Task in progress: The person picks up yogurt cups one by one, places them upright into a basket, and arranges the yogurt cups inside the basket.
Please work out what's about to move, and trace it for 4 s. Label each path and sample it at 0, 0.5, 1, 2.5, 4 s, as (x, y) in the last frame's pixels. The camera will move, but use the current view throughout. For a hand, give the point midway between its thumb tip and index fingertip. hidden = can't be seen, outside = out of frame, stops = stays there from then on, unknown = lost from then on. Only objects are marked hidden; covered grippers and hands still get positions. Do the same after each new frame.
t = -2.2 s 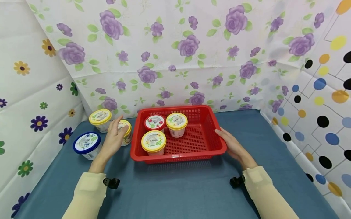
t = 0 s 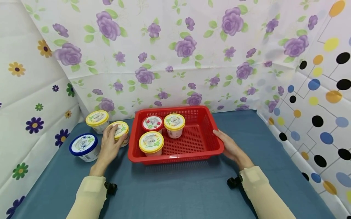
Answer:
yogurt cup with yellow lid: (121, 133) (121, 133) (121, 133) (119, 128) (129, 111)
left hand: (121, 129) (122, 129) (121, 129) (118, 122) (128, 108)

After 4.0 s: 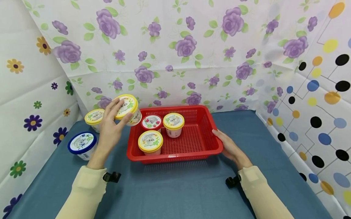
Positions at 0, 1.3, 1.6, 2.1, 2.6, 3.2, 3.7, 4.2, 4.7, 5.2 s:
yogurt cup with yellow lid: (128, 110) (154, 111) (158, 112) (163, 113) (167, 115) (173, 124) (177, 134) (179, 139) (180, 140) (181, 143)
left hand: (128, 107) (153, 108) (158, 109) (163, 110) (167, 110) (175, 119) (181, 129) (183, 135) (185, 138) (186, 141)

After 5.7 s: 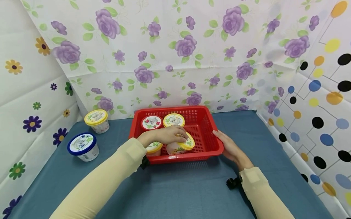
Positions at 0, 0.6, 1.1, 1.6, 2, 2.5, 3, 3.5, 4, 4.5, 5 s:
left hand: (184, 139) (178, 140) (175, 142) (173, 143) (175, 143) (174, 142) (174, 136) (163, 123) (145, 119) (131, 118) (116, 121)

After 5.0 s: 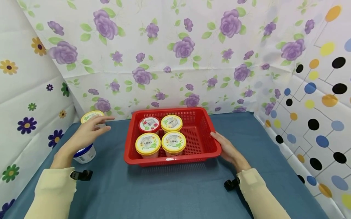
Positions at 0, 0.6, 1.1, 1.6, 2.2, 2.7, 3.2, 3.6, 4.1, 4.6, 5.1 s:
yogurt cup with blue lid: (83, 152) (83, 152) (83, 152) (83, 152) (80, 150) (81, 149) (80, 149) (80, 146) (83, 140) (94, 130) (106, 121)
left hand: (113, 122) (97, 128) (89, 135) (85, 139) (83, 145) (83, 144) (83, 144) (82, 140) (84, 135) (93, 127) (106, 118)

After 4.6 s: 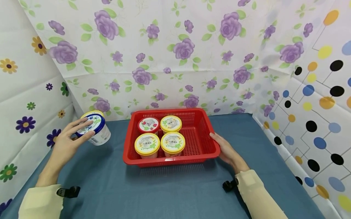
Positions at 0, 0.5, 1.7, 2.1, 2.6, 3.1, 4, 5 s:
yogurt cup with blue lid: (94, 129) (106, 120) (126, 110) (131, 106) (139, 103) (145, 102) (161, 101) (178, 104)
left hand: (93, 126) (105, 118) (125, 108) (130, 104) (138, 101) (145, 100) (161, 99) (179, 103)

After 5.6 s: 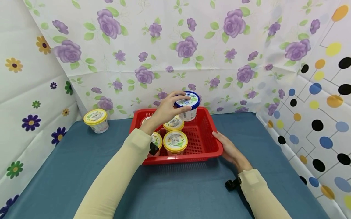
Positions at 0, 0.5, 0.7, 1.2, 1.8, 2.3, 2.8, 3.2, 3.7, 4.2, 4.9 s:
yogurt cup with blue lid: (187, 105) (189, 104) (190, 104) (193, 103) (196, 103) (197, 105) (196, 107) (197, 111) (196, 114) (196, 118) (195, 122)
left hand: (188, 104) (191, 102) (192, 101) (194, 99) (198, 100) (198, 101) (198, 103) (198, 108) (198, 112) (199, 117) (198, 121)

